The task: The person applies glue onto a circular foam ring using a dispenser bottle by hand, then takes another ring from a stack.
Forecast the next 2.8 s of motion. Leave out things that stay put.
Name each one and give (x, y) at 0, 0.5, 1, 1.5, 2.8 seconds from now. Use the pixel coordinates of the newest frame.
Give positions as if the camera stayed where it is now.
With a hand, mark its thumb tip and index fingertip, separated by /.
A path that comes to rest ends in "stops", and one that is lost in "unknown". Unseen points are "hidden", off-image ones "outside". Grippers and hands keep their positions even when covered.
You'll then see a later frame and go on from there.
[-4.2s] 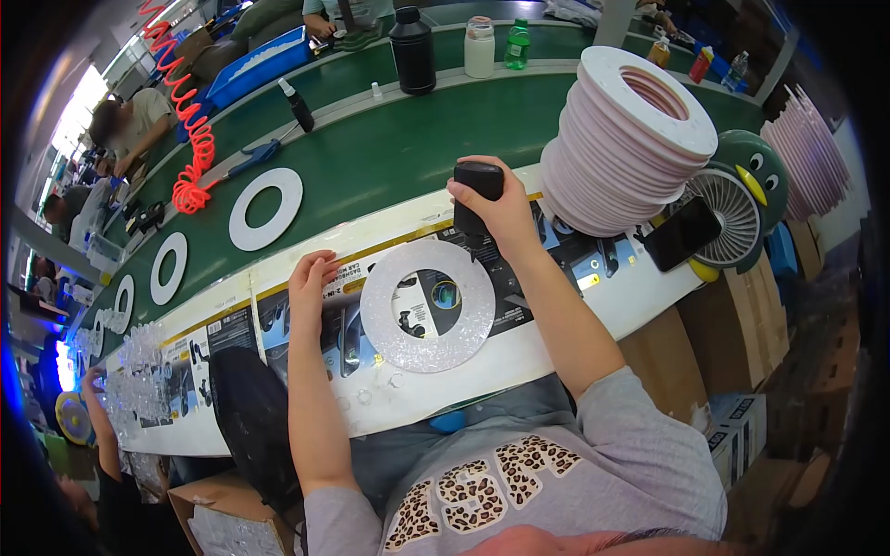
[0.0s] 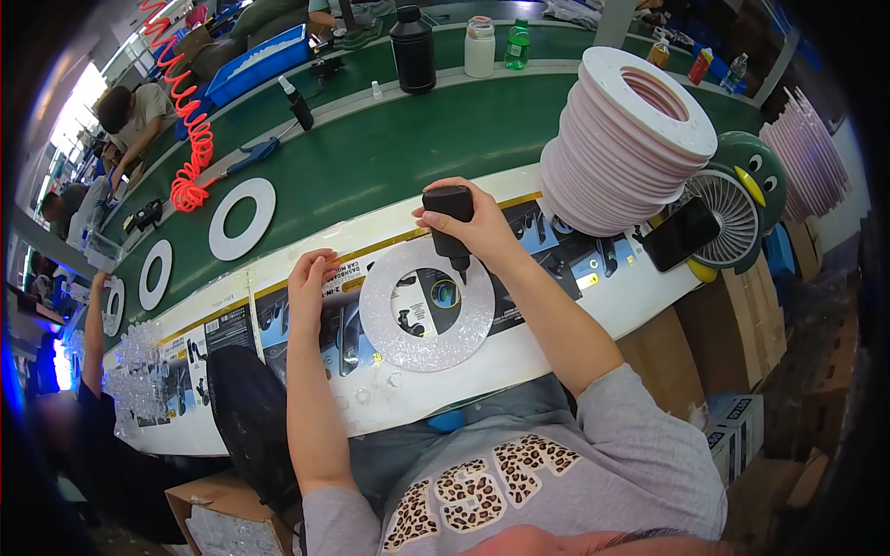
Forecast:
black glue dispenser bottle: (449, 225) (453, 221) (464, 207) stops
white foam ring: (427, 304) (427, 304) (420, 301) (408, 293) (407, 293)
left hand: (320, 256)/(331, 252) (384, 284)/(389, 270) (389, 285)/(388, 283) (381, 282)/(378, 276) (380, 282)/(378, 276)
right hand: (427, 215)/(430, 194) (429, 211)/(435, 189) (442, 194)/(449, 173) stops

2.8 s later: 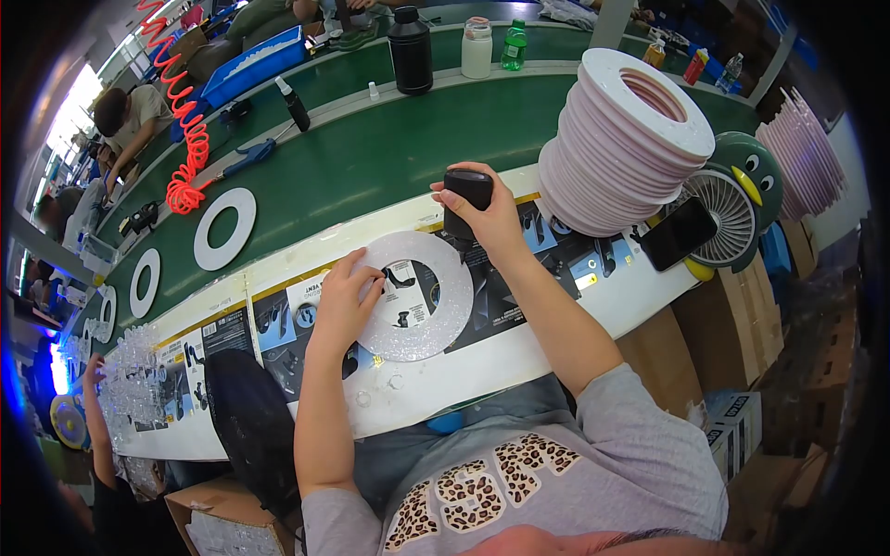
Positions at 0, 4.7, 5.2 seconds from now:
black glue dispenser bottle: (464, 207) (426, 247) (427, 245)
right hand: (443, 192)/(451, 172) (403, 245)/(401, 221) (404, 242)/(405, 218)

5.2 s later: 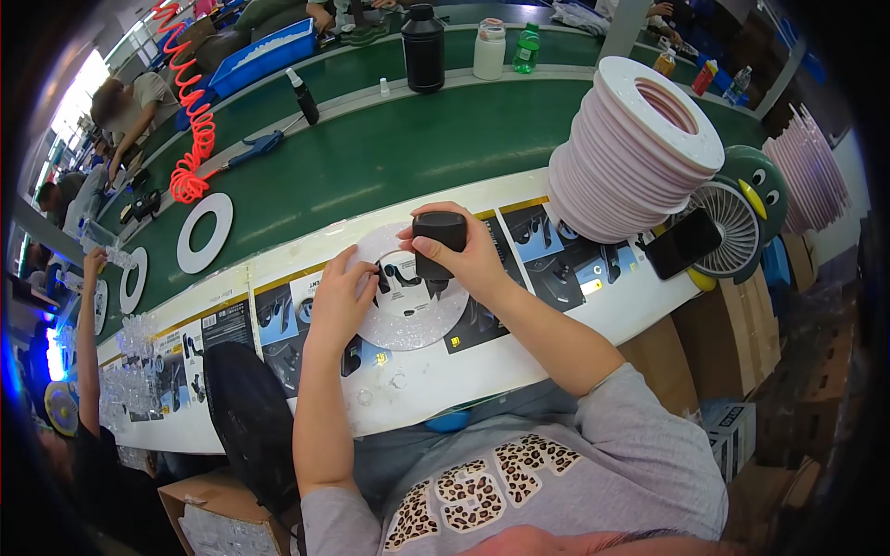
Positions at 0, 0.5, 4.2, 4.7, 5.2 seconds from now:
black glue dispenser bottle: (438, 245) (453, 242) (473, 235) (473, 235) (470, 228)
right hand: (416, 241)/(417, 216) (454, 198)/(448, 206) (498, 186)/(477, 204) (498, 185)/(478, 202) (504, 173)/(479, 190)

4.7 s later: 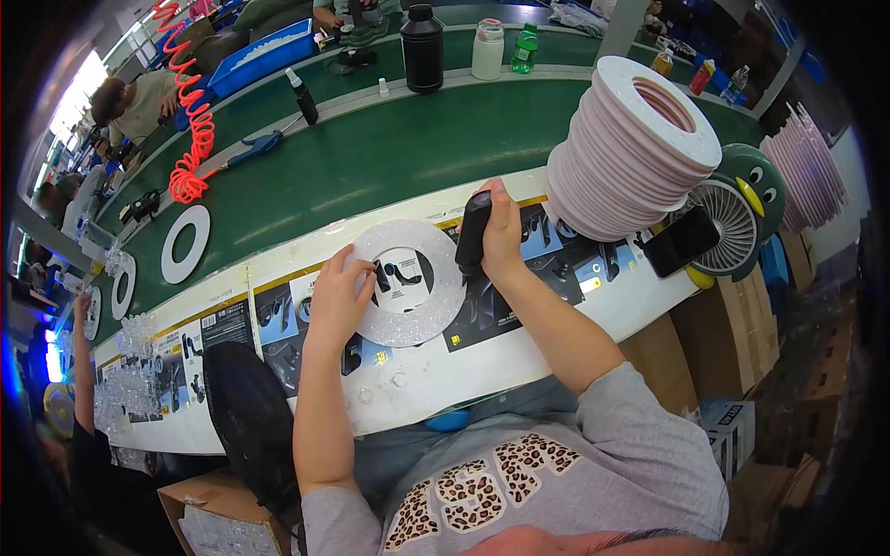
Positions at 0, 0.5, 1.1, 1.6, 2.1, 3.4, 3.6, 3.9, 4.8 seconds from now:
black glue dispenser bottle: (473, 234) (469, 226) (438, 246) (424, 264) (425, 285) (446, 269) (446, 270) (453, 267) (448, 278)
white foam ring: hidden (401, 280) (382, 265) stops
right hand: (497, 184)/(477, 201) (503, 172)/(478, 189) (440, 215)/(442, 205) (407, 279)/(417, 237) (413, 315)/(420, 279) (430, 280)/(435, 269) (430, 280)/(435, 269) (435, 280)/(440, 268) (433, 291)/(436, 279)

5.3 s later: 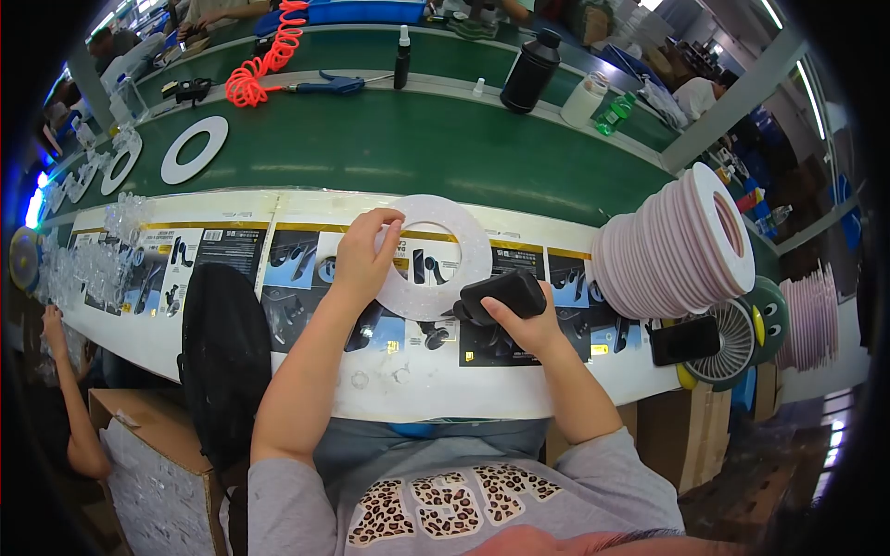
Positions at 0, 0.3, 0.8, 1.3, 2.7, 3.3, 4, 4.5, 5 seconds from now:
black glue dispenser bottle: (501, 297) (502, 296) (499, 295) (468, 309) (472, 295) (468, 294) (469, 293) (490, 276) (522, 256)
white foam ring: (428, 257) (429, 257) (429, 257) (428, 257) (428, 257) (429, 257) (428, 256) (424, 256) (404, 230)
left hand: (396, 225)/(397, 219) (397, 225)/(398, 219) (397, 224)/(398, 218) (395, 224)/(397, 218) (396, 223)/(398, 217) (398, 225)/(398, 217) (397, 224)/(397, 217) (390, 275)/(397, 242) (385, 295)/(395, 259)
right hand: (481, 305)/(487, 294) (482, 304)/(488, 296) (485, 301)/(490, 291) (453, 322)/(461, 309) (455, 304)/(460, 291) (452, 303)/(456, 289) (452, 302)/(457, 288) (484, 273)/(483, 273) (546, 239)/(517, 260)

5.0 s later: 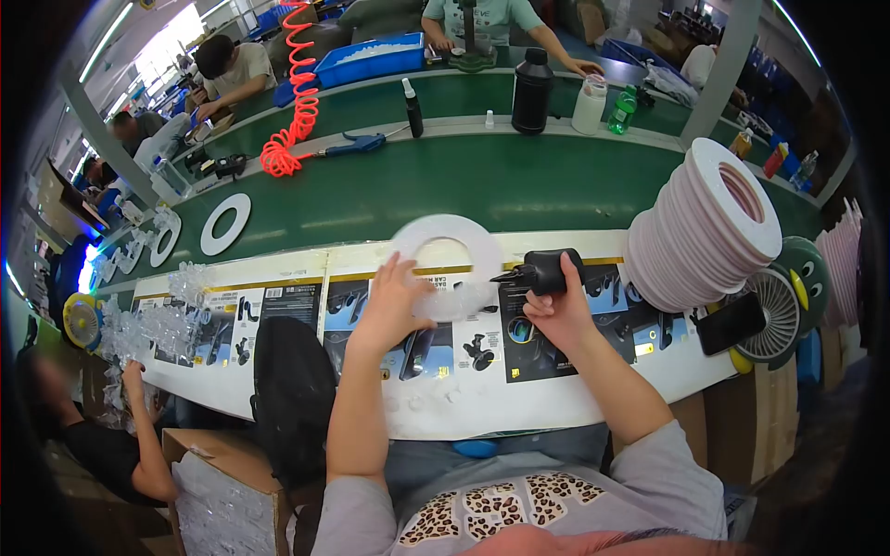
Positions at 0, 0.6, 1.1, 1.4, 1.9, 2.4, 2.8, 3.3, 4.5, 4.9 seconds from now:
black glue dispenser bottle: (544, 272) (562, 261) (582, 259) (571, 276) (374, 216) (195, 332) (201, 330) (202, 338) (196, 358) (196, 358)
white foam ring: (445, 267) (354, 209) stops
bunch of white foam rings: (727, 203) (727, 203) (727, 203) (727, 203) (727, 203) (727, 203) (727, 203) (730, 199) (731, 141) (639, 157)
left hand: (430, 327)/(435, 294) (416, 269)/(411, 249) (537, 306)/(529, 243) (570, 308)/(568, 249) (402, 239)/(370, 213) (212, 332)/(195, 336) (214, 332)/(201, 330) (224, 351)/(206, 349) (255, 398)/(235, 357) (429, 431)/(437, 359)
right hand: (563, 252)/(540, 277) (582, 249)/(566, 281) (599, 246)/(577, 274) (591, 259)/(561, 275) (537, 299)/(519, 325) (553, 339)/(553, 333) (745, 322)/(771, 274) (734, 258)/(745, 187) (757, 249)/(762, 194) (684, 300)/(699, 240)

